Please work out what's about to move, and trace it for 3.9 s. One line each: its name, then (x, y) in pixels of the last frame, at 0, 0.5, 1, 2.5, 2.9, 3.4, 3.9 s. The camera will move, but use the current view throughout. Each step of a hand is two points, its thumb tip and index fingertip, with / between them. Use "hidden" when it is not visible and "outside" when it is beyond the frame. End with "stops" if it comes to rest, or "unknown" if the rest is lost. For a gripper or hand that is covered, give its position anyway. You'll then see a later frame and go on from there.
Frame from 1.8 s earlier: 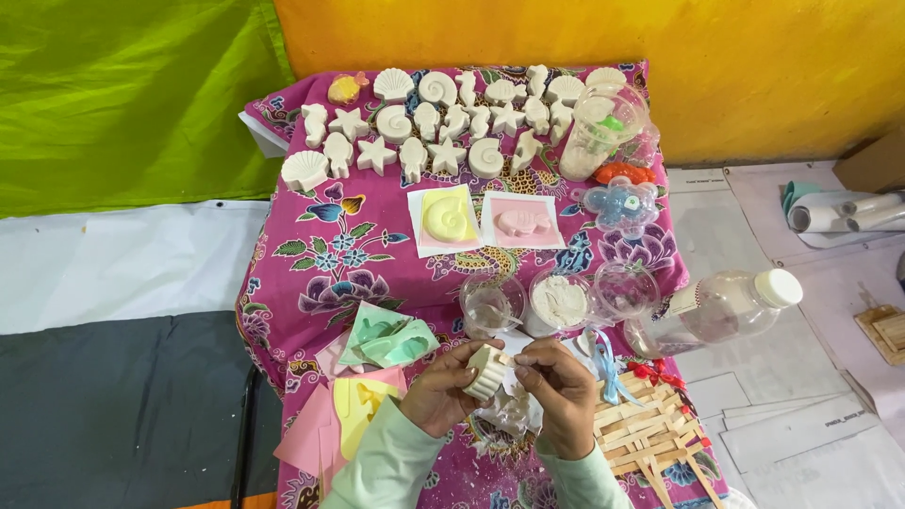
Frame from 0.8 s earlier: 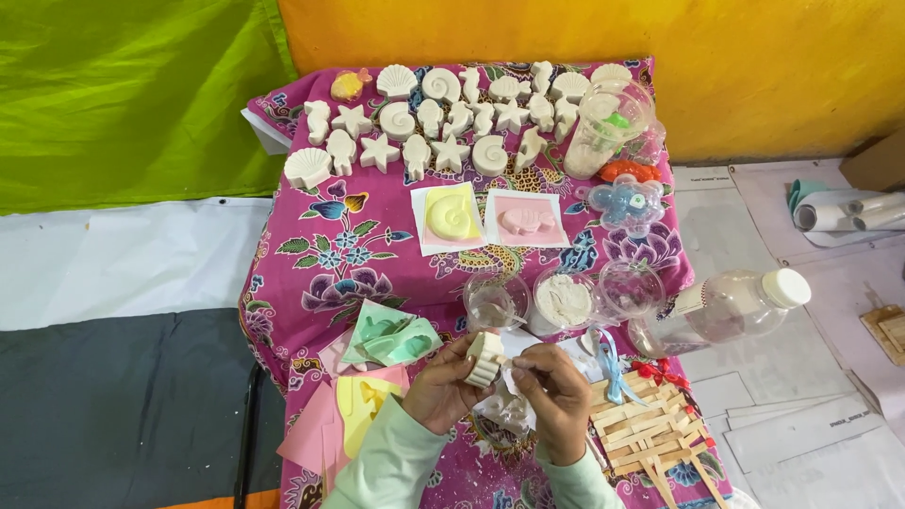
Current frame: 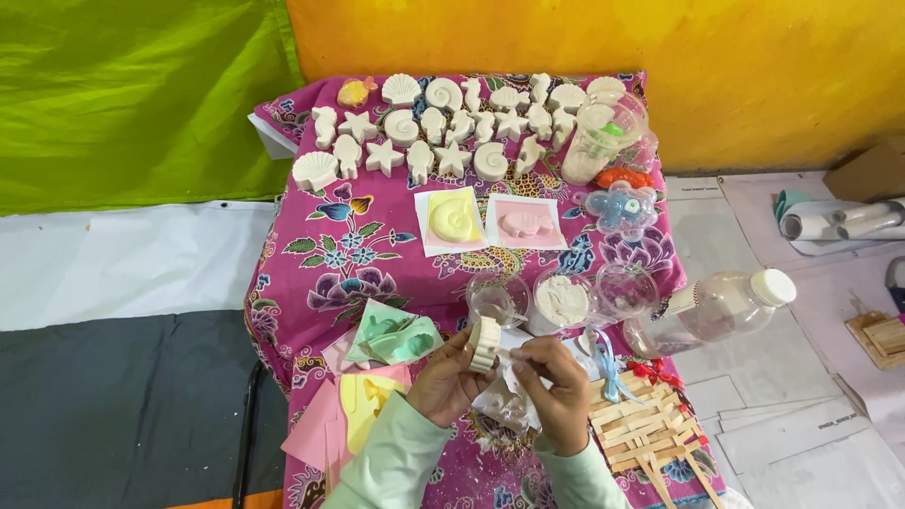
white plaster scallop shell: (484, 345) (490, 351) (509, 359) (513, 369) (493, 373) (486, 369) (486, 369)
flat wooden craft stick: (503, 352) (511, 334) (550, 347) (576, 362) (576, 360) (576, 358) (580, 349)
left hand: (467, 351)/(482, 326) (468, 345)/(498, 344) (489, 352)/(509, 331) (489, 358)/(513, 352) (469, 366)/(491, 355) (460, 357)/(485, 354) (462, 356)/(486, 354)
right hand: (513, 367)/(514, 355) (515, 357)/(515, 339) (557, 368)/(557, 348) (576, 374)/(564, 376) (582, 372)/(569, 363) (580, 360)/(573, 360) (582, 357)/(575, 352)

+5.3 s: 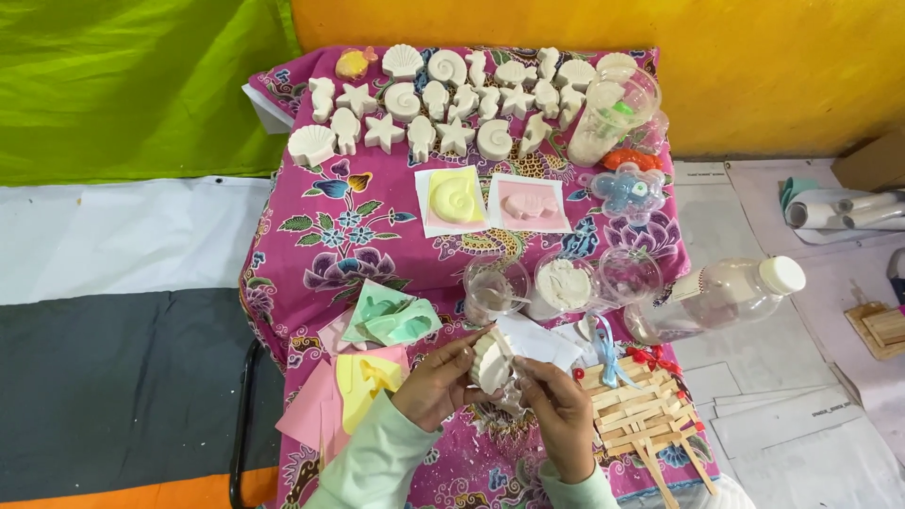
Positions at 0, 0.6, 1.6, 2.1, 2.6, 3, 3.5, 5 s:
white plaster scallop shell: (491, 361) (489, 360) (485, 355) (486, 358) (484, 356) (481, 353) (477, 349) (477, 341)
flat wooden craft stick: (506, 349) (504, 348) (480, 373) (490, 362) (494, 340) (503, 359) (497, 368) (496, 350)
left hand: (471, 354)/(491, 331) (468, 350)/(488, 328) (460, 338)/(489, 330) (460, 339)/(490, 334) (455, 338)/(482, 337) (451, 338)/(479, 334) (447, 337)/(475, 326) (450, 335)/(475, 314)
right hand: (522, 385)/(519, 361) (531, 382)/(519, 359) (524, 377)/(501, 365) (529, 357)/(505, 351) (531, 351)/(518, 346) (527, 374)/(513, 359) (522, 382)/(510, 368) (517, 384)/(514, 359)

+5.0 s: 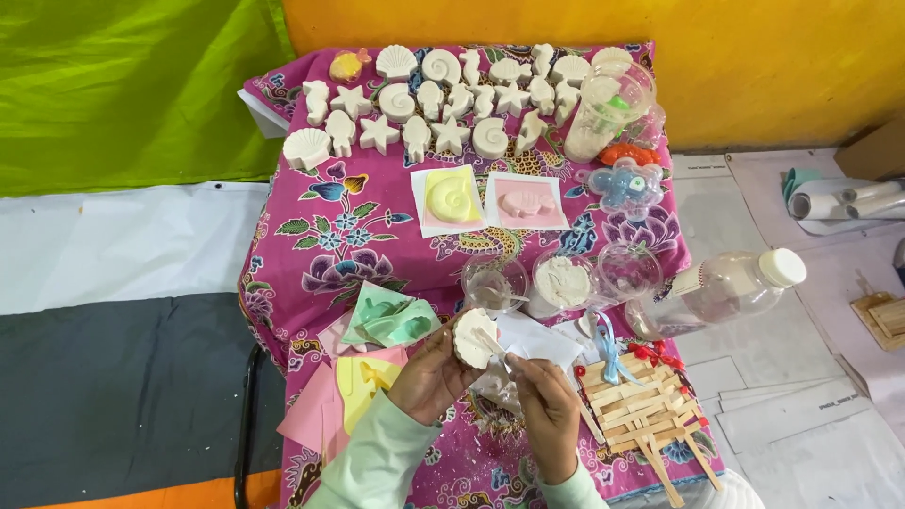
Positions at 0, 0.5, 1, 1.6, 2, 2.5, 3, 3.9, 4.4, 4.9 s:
white plaster scallop shell: (475, 338) (479, 339) (484, 345) (488, 355) (493, 358) (496, 360) (493, 360) (488, 356) stops
flat wooden craft stick: (493, 346) (496, 344) (492, 366) (509, 335) (517, 332) (508, 357) (512, 347) (507, 354) (499, 359) (498, 358)
left hand: (448, 333)/(472, 312) (454, 338)/(471, 311) (462, 346)/(475, 315) (469, 357)/(482, 322) (475, 365)/(487, 328) (480, 367)/(488, 327) (484, 369)/(488, 328) (481, 363)/(485, 325) (477, 355)/(482, 320) (472, 349)/(479, 320)
right hand: (515, 379)/(511, 355) (520, 377)/(512, 353) (514, 396)/(505, 372) (531, 371)/(526, 345) (541, 372)/(535, 349) (532, 378)/(523, 362) (541, 371)/(533, 353) (538, 375)/(526, 359) stops

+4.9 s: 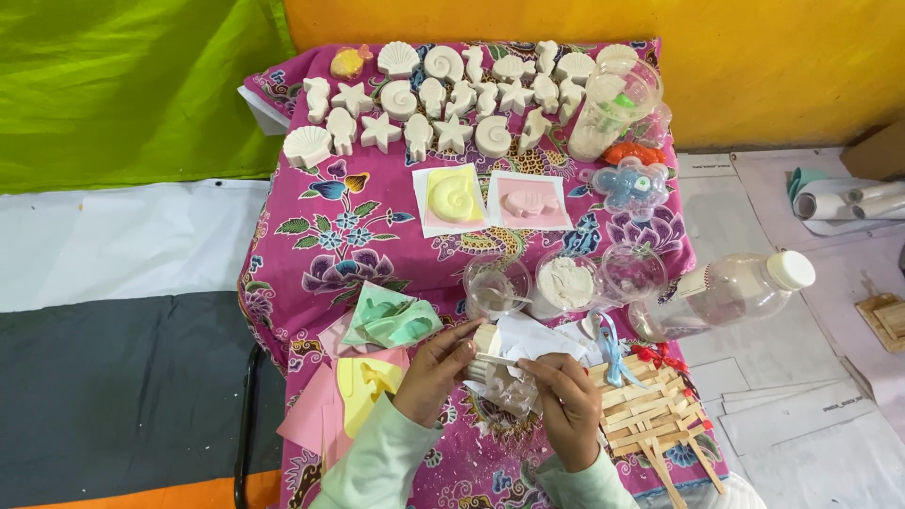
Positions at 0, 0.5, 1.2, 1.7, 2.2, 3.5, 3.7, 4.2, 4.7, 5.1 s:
white plaster scallop shell: (484, 353) (482, 351) (479, 353) (477, 352) (475, 351) (487, 317) stops
flat wooden craft stick: (499, 361) (497, 364) (498, 361) (495, 359) (494, 360) (524, 320) (519, 323) (520, 327) (516, 346) (528, 328)
left hand: (473, 351)/(481, 321) (468, 345)/(479, 323) (468, 348)/(475, 323) (465, 345)/(472, 323) (460, 338)/(469, 325) (470, 340)/(466, 286) (473, 344)/(467, 288) (472, 346)/(467, 290) (476, 348)/(464, 292) (468, 342)/(463, 290)
right hand: (537, 380)/(522, 364) (536, 382)/(520, 365) (542, 376)/(525, 361) (538, 372)/(520, 359) (536, 370)/(519, 359) (539, 364)/(539, 339) (536, 366)/(535, 342) (536, 366)/(535, 345) (530, 379)/(528, 353) (540, 368)/(541, 345)

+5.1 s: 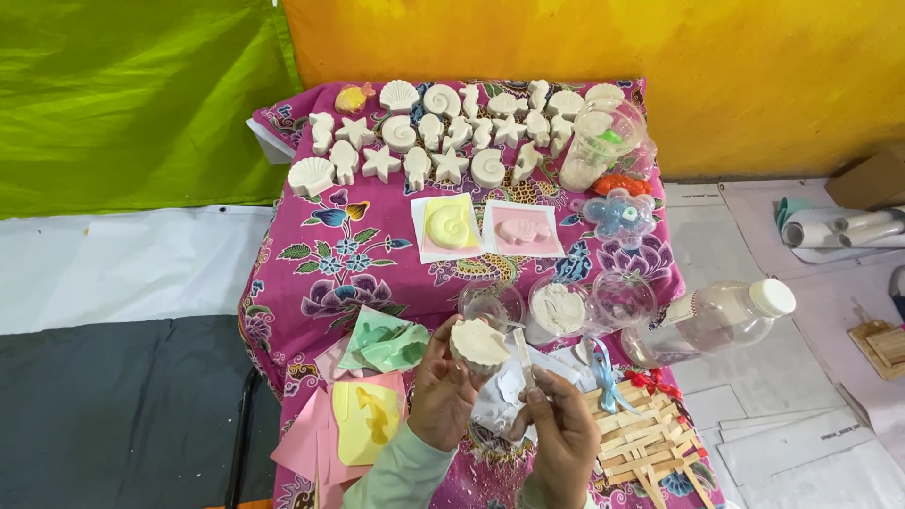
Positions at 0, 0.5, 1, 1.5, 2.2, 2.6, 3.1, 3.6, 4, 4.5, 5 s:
flat wooden craft stick: (523, 355) (507, 352) (499, 358) (502, 358) (501, 359) (500, 357) (496, 358) (494, 360) (502, 359) (509, 368) (497, 358)
left hand: (463, 370)/(458, 318) (460, 362)/(463, 321) (460, 360)/(466, 322) (464, 361)/(464, 321) (468, 367)/(461, 321) (475, 368)/(457, 326) (477, 368)/(459, 330) (479, 370)/(457, 333) (490, 375)/(459, 334) (498, 386)/(458, 346) (495, 382)/(457, 341)
right hand: (535, 396)/(536, 372) (518, 391)/(519, 370) (508, 394)/(509, 373) (510, 391)/(510, 371) (507, 396)/(509, 374) (504, 390)/(508, 372) (501, 391)/(506, 372) (498, 394)/(502, 375) (510, 393)/(511, 374) (514, 398)/(517, 378) (503, 393)/(506, 376)

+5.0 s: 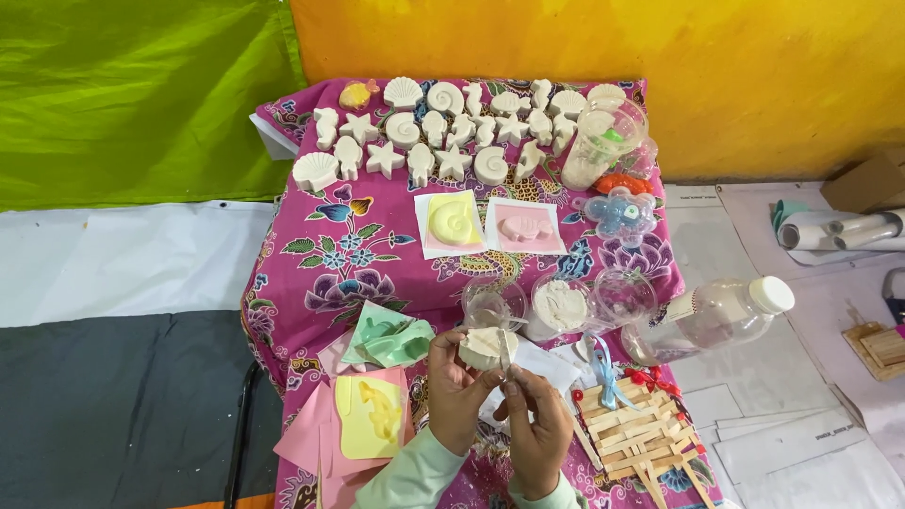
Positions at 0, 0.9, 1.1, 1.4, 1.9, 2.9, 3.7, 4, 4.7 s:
white plaster scallop shell: (486, 348) (515, 384) (517, 385) (516, 382) (517, 383) (512, 379) (506, 376) stops
flat wooden craft stick: (503, 353) (498, 370) (500, 366) (502, 376) (506, 377) (529, 376) (532, 380) (535, 381) (534, 387)
left hand: (501, 378)/(463, 337) (512, 393)/(512, 347) (515, 404)/(514, 349) (517, 409)/(514, 349) (518, 409)/(517, 349) (515, 404)/(514, 348) (499, 379)/(507, 352) (504, 381)/(506, 351) (502, 374)/(503, 351)
right hand: (509, 388)/(512, 372) (534, 377)/(520, 371) (533, 373)/(521, 366) (540, 382)/(523, 374) (541, 380)/(529, 375) (564, 382)/(553, 376) (562, 384)/(555, 381) (568, 387)/(557, 383) (568, 387)/(557, 389)

